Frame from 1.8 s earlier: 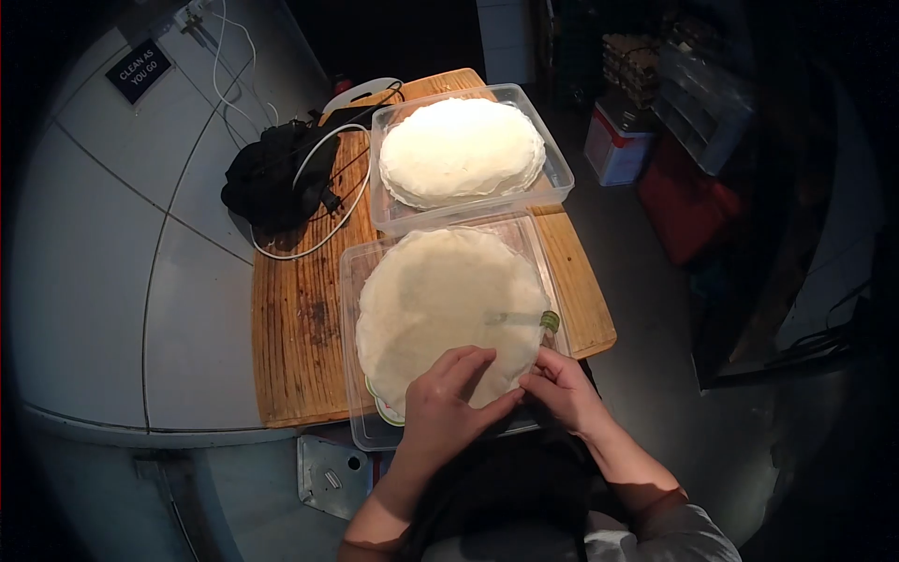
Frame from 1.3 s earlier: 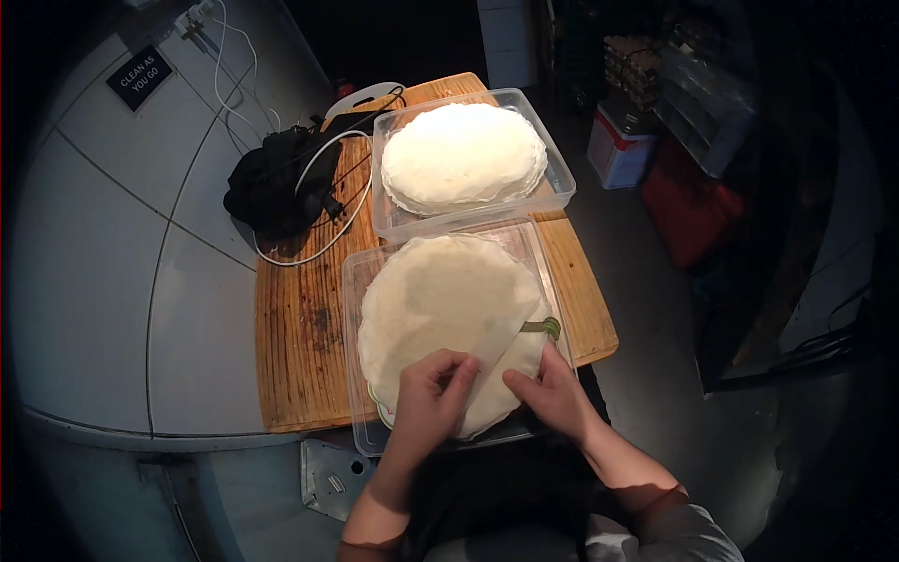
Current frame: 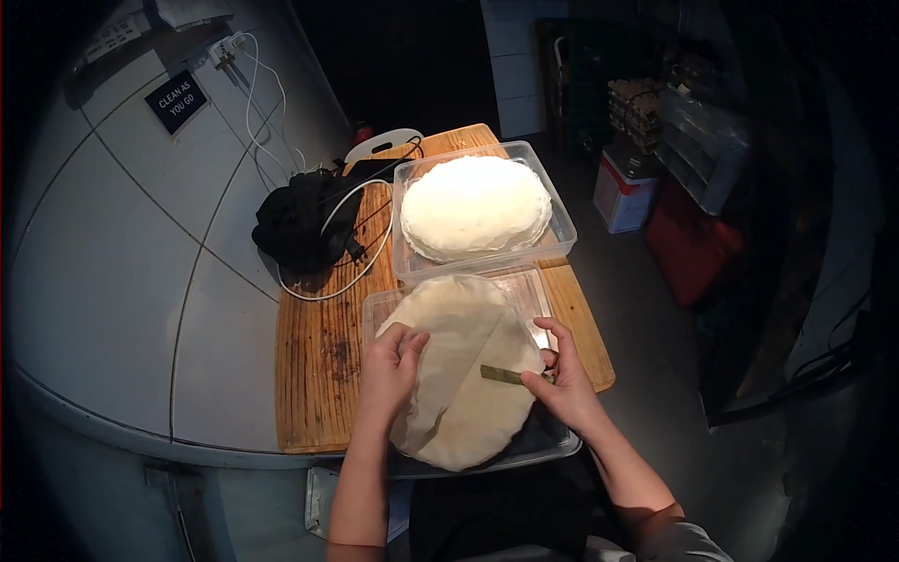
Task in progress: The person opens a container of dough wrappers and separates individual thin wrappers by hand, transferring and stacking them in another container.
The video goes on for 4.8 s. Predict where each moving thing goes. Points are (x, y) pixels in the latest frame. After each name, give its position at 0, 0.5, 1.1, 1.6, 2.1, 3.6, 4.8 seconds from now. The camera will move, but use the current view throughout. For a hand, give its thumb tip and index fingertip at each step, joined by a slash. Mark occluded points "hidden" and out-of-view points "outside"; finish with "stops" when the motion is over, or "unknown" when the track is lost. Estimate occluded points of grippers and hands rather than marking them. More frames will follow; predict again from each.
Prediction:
stack of round dough wrappers: (466, 377) (460, 382) (468, 379) (470, 378) (476, 372) (486, 355) (495, 349)
thin dough wrapper: (441, 351) (431, 374) (399, 371) (354, 381) (298, 398) (490, 204) (490, 209)
green leaf strip: (503, 375) (492, 375) (516, 383) (516, 382) (530, 374) (533, 364) (540, 360)
left hand: (423, 338)/(416, 344) (484, 324)/(463, 326) (361, 314)/(353, 333) (289, 340)/(291, 358) (229, 359)/(237, 369) (459, 176)/(468, 149) (486, 186)/(489, 165)
right hand: (525, 379)/(534, 324) (514, 373)/(504, 341) (529, 378)/(519, 341) (533, 377)/(525, 342) (547, 369)/(540, 335) stops

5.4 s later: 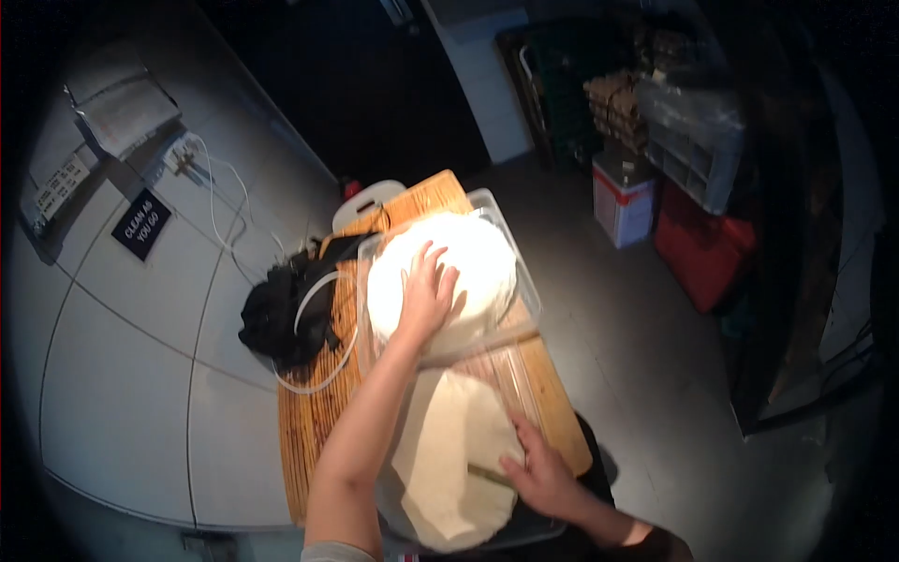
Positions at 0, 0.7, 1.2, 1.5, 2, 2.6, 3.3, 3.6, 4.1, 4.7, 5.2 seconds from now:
stack of round dough wrappers: (449, 458) (429, 460) (432, 463) (424, 457) (426, 458) (421, 458) (423, 463) (426, 467) (433, 462) (448, 463) (447, 462)
green leaf strip: (490, 475) (502, 453) (336, 416) (330, 413) stops
left hand: (455, 274)/(447, 252) (503, 484)/(499, 464) (344, 455)/(312, 432) (499, 502)/(479, 463) (483, 489)/(486, 486) (495, 492)/(474, 455) (480, 499)/(476, 487) (435, 554)/(437, 522) (448, 526)/(443, 523) (479, 537)/(475, 510) (479, 529)/(475, 504)
right hand: (507, 457)/(514, 411) (508, 482)/(515, 420) (510, 480)/(511, 422) (497, 489)/(505, 426) (493, 477)/(503, 424) (501, 480)/(496, 431) (495, 487)/(499, 429) (492, 482)/(502, 425) (475, 533)/(467, 491) (513, 520)/(490, 495) (503, 517)/(487, 496)

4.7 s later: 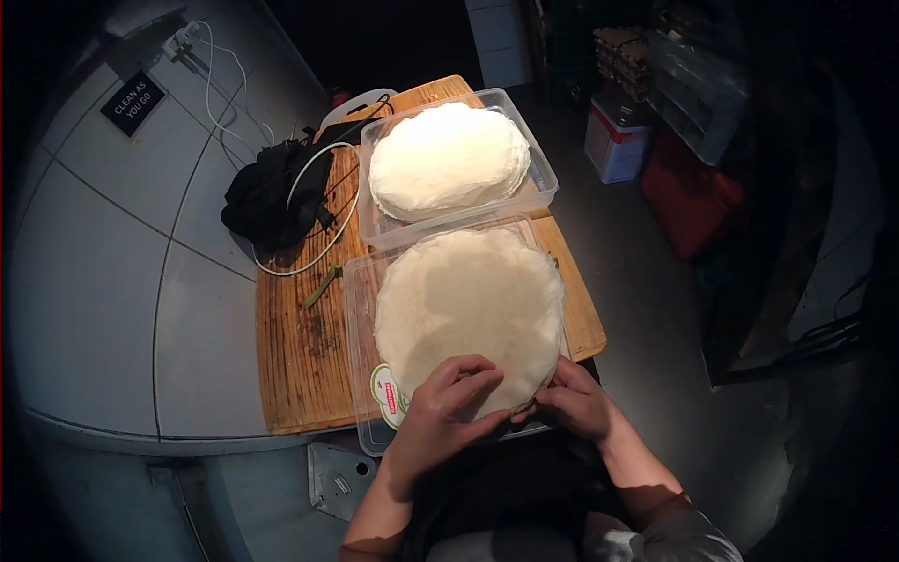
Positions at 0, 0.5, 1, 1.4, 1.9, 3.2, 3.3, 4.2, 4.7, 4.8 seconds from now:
stack of round dough wrappers: (469, 323) (467, 323) (465, 325) (462, 324) (459, 319) (465, 344) (468, 346) (474, 361) (470, 380) (469, 380)
thin dough wrapper: hidden hidden (465, 319) (460, 305) (456, 306) (442, 321) (443, 323) (439, 340) (425, 356) (425, 354)
left hand: (503, 414)/(502, 376) (501, 406)/(501, 370) (501, 385)/(502, 370) (473, 359)/(469, 357) (514, 336)/(508, 337) (447, 285)/(439, 291) (438, 286)/(431, 292) (431, 301)/(420, 311) (506, 336)/(496, 296) (503, 335)/(500, 307)
right hand: (538, 395)/(510, 366) (529, 389)/(508, 366) (522, 381)/(505, 362) (516, 380)/(503, 365) (525, 347)/(566, 285) (516, 316)/(518, 283) (515, 324)/(510, 295) (520, 323)/(506, 303) (521, 345)/(507, 299) (521, 338)/(511, 294)

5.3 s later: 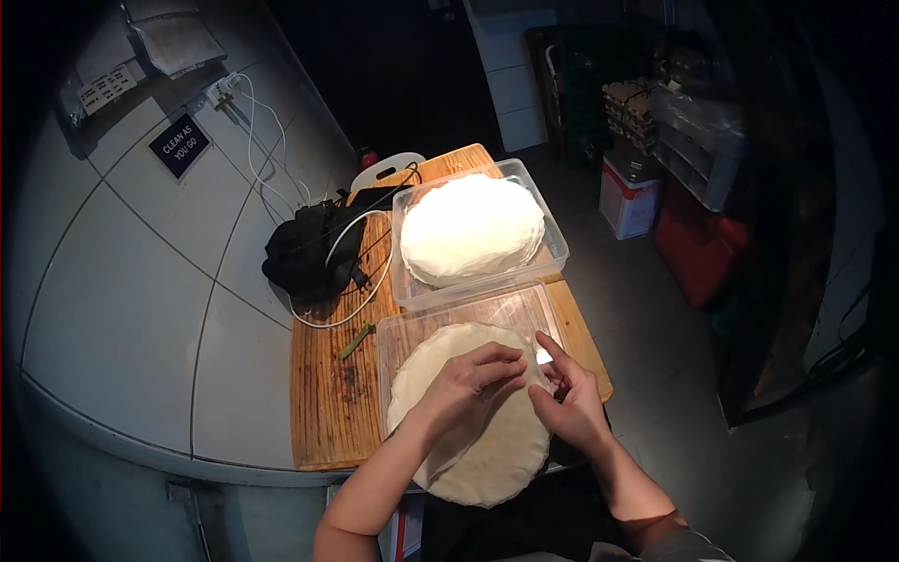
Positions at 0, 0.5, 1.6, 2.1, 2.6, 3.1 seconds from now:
left hand: (518, 382)/(522, 370) (513, 383)/(522, 371) (506, 356)/(501, 351) (521, 377)/(516, 371) (510, 364)/(504, 367) (438, 344)/(435, 353)
right hand: (532, 390)/(540, 337) (533, 392)/(539, 336) (535, 401)/(533, 346) (529, 397)/(529, 347) (526, 401)/(527, 354) (522, 383)/(523, 353)

